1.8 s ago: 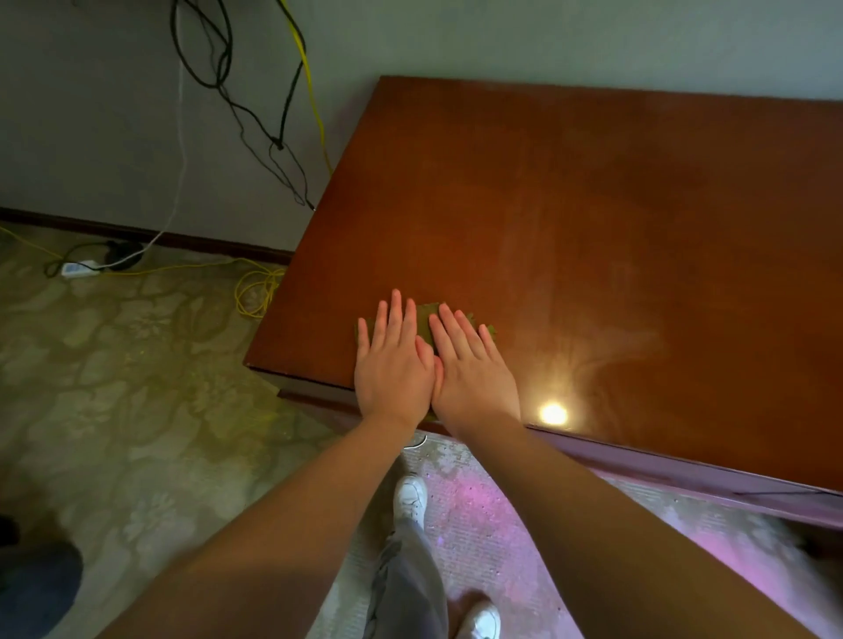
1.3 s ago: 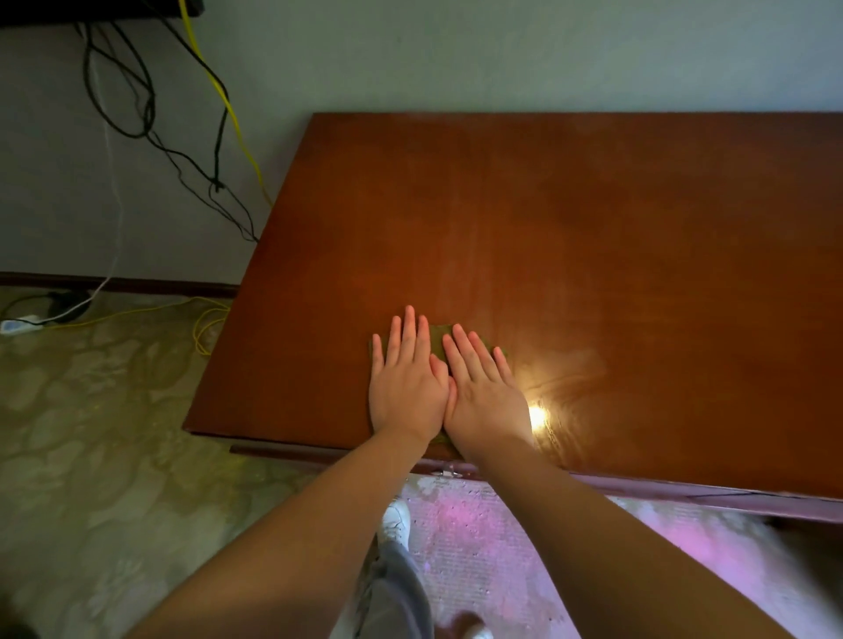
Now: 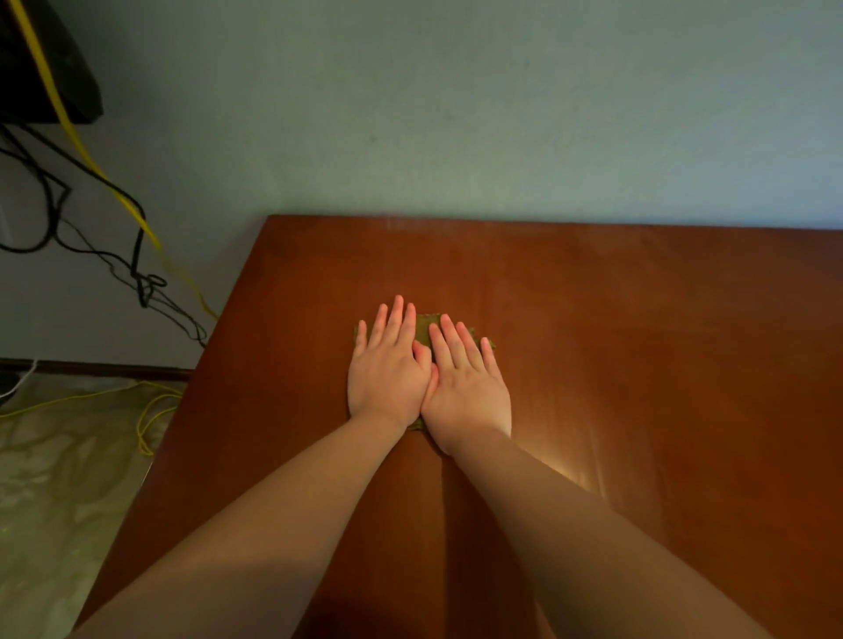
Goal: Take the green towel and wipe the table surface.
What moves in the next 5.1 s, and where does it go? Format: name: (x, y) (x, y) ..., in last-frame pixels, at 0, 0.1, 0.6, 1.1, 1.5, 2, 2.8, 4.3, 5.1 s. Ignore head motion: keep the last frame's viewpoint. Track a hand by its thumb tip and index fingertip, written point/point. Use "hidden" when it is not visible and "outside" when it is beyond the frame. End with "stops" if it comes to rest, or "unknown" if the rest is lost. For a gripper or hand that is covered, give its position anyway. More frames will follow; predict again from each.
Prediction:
green towel: (424, 366) (425, 345) (416, 257) (434, 247) (477, 248) (492, 286) (517, 486) outside (628, 587)
left hand: (424, 335)/(411, 296) (424, 315)/(411, 279) (403, 237)/(385, 216) (419, 219)/(414, 244) (471, 222)/(463, 230) (488, 264)/(478, 235) (516, 461)/(491, 408) outside (623, 544)/(587, 472)
right hand: (427, 353)/(435, 313) (428, 332)/(434, 295) (421, 245)/(424, 218) (437, 225)/(438, 227) (485, 233)/(486, 211) (502, 278)/(503, 249) (526, 486)/(525, 429) outside (647, 582)/(645, 508)

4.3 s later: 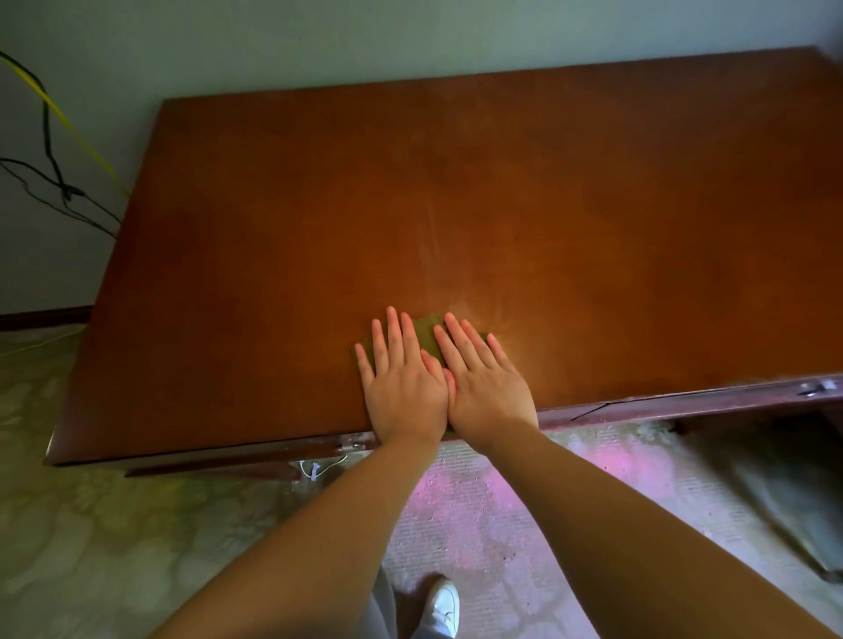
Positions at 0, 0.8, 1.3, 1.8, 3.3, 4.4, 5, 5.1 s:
green towel: (436, 366) (444, 282) (431, 216) (409, 146) (452, 107) (471, 238) (483, 334) (490, 348)
left hand: (428, 349)/(401, 310) (438, 256)/(419, 225) (425, 190)/(406, 164) (396, 127)/(391, 131) (447, 90)/(439, 72) (471, 220)/(452, 194) (475, 317)/(455, 284) (482, 333)/(459, 298)
right hand: (446, 367)/(436, 317) (450, 270)/(452, 235) (435, 201)/(438, 173) (414, 131)/(414, 107) (460, 95)/(461, 77) (479, 228)/(479, 198) (494, 322)/(488, 282) (500, 338)/(494, 296)

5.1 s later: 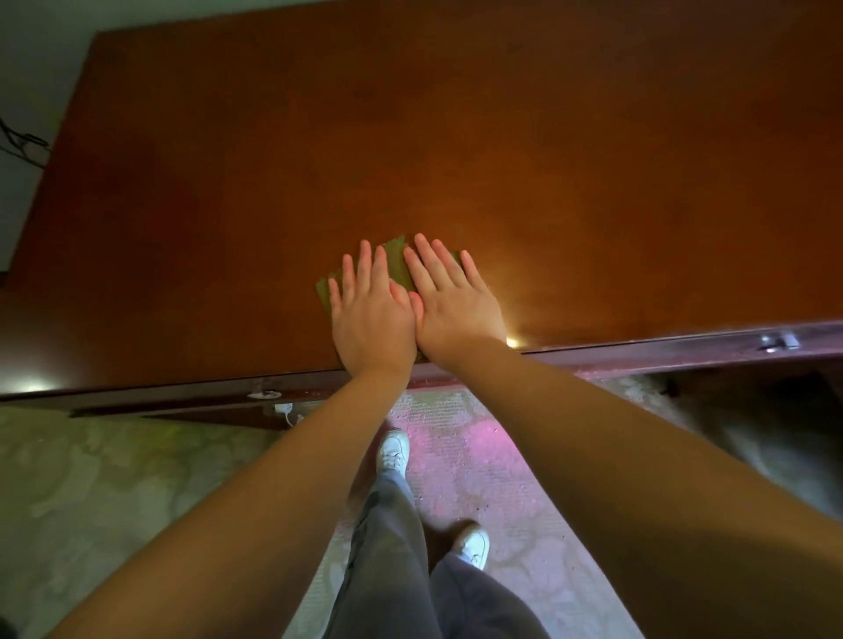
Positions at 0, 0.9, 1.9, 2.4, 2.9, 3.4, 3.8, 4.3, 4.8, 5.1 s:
green towel: (404, 296) (492, 247) (447, 79) (425, 18) (467, 12) (495, 38) (503, 86) (520, 158) (547, 239) (563, 284)
left hand: (396, 280)/(374, 242) (483, 229)/(458, 188) (441, 61)/(420, 32) outside outside (490, 17)/outside (501, 62)/(478, 39) (520, 138)/(493, 109) (544, 220)/(515, 185) (553, 268)/(525, 228)
right hand: (409, 284)/(410, 239) (501, 230)/(502, 186) (454, 59)/(453, 30) outside outside (506, 20)/outside (514, 68)/(514, 42) (533, 143)/(532, 112) (564, 228)/(560, 188) (579, 272)/(576, 226)

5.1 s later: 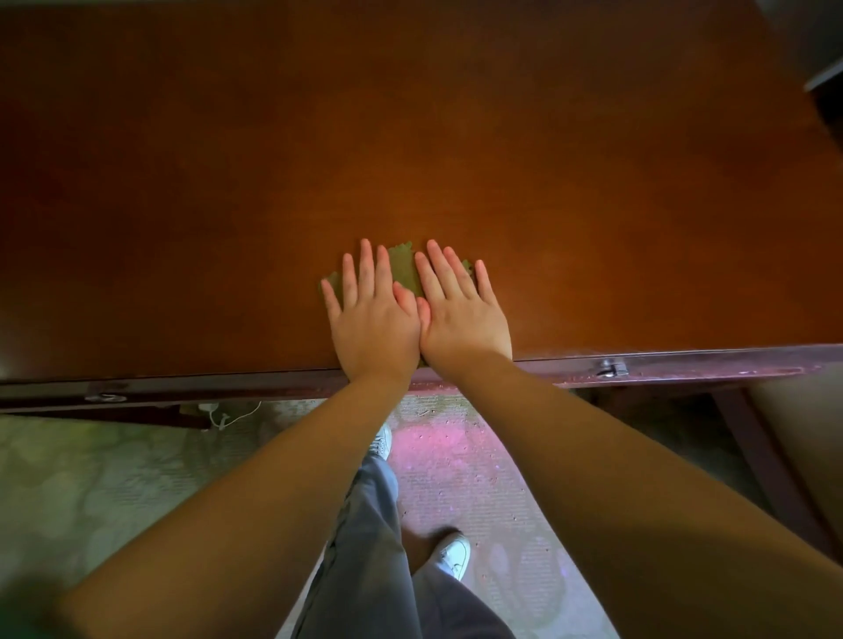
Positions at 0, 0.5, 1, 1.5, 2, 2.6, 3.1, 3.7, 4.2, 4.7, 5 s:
green towel: (408, 300) (477, 312) (471, 235) (466, 142) (456, 55) (452, 16) (505, 14) (529, 71) (539, 159) (553, 265) (578, 303)
left hand: (399, 284)/(376, 242) (469, 289)/(442, 246) (469, 214)/(440, 176) (464, 121)/(438, 91) (454, 34)/(432, 8) outside outside (532, 51)/(512, 26) (546, 139)/(522, 108) (554, 246)/(529, 209) (572, 289)/(549, 244)
right hand: (418, 290)/(422, 243) (489, 298)/(496, 250) (485, 221)/(490, 178) (474, 122)/(477, 83) (464, 35)/(462, 9) outside outside (539, 58)/(538, 32) (551, 146)/(550, 115) (568, 258)/(564, 216) (597, 294)/(589, 247)

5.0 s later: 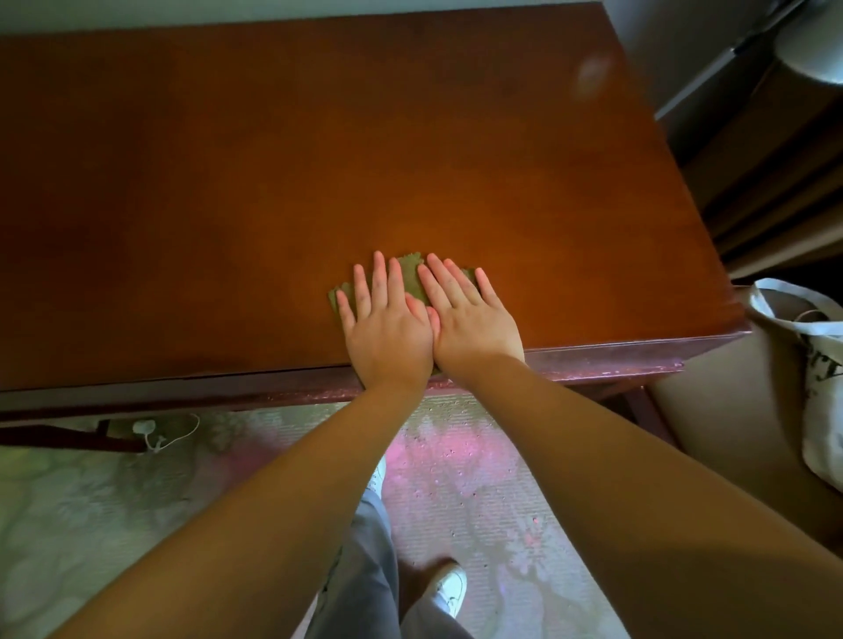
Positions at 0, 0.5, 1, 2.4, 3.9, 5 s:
green towel: (415, 308) (483, 283) (469, 189) (469, 37) (547, 256) (648, 219)
left hand: (410, 295)/(388, 253) (481, 261)/(453, 218) (472, 171)/(447, 136) (463, 15)/(450, 6) (548, 237)/(520, 202) (647, 196)/(620, 159)
right hand: (424, 299)/(422, 254) (496, 263)/(494, 220) (481, 170)/(480, 138) (481, 17)/outside (564, 245)/(559, 207) (667, 204)/(666, 170)

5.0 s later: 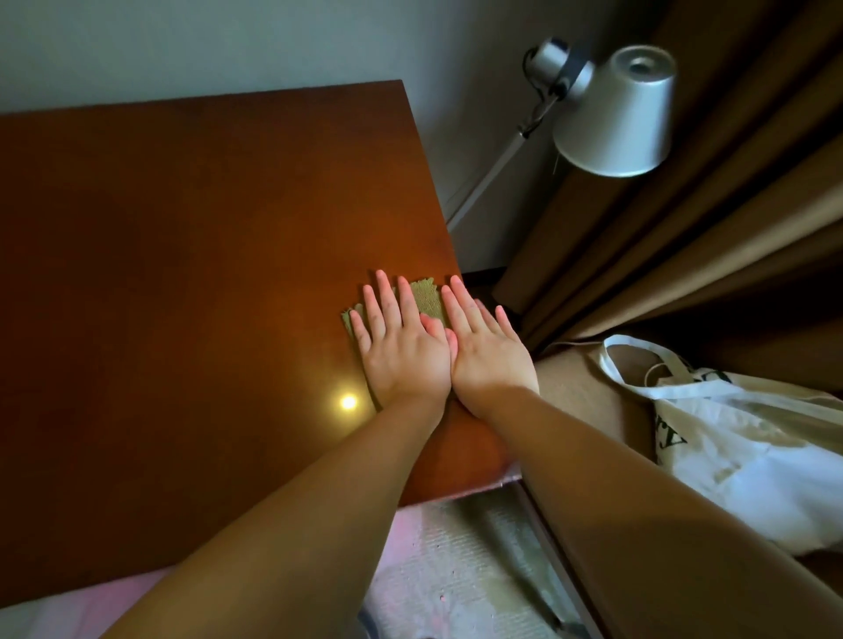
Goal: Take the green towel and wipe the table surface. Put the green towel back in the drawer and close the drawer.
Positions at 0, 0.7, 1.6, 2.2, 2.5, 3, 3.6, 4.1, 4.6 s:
green towel: (429, 336) (374, 151) (376, 115) (369, 259) (366, 390) outside outside outside outside
left hand: (425, 312)/(396, 270) (368, 129)/(348, 104) (373, 97)/(361, 80) (372, 240)/(353, 209) (359, 377)/(347, 358) (279, 599)/(277, 576) outside outside outside
right hand: (442, 322)/(445, 280) (381, 138)/(387, 113) (386, 104)/(394, 86) (371, 256)/(389, 221) (368, 394)/(389, 344) (291, 638)/(300, 553) outside outside outside

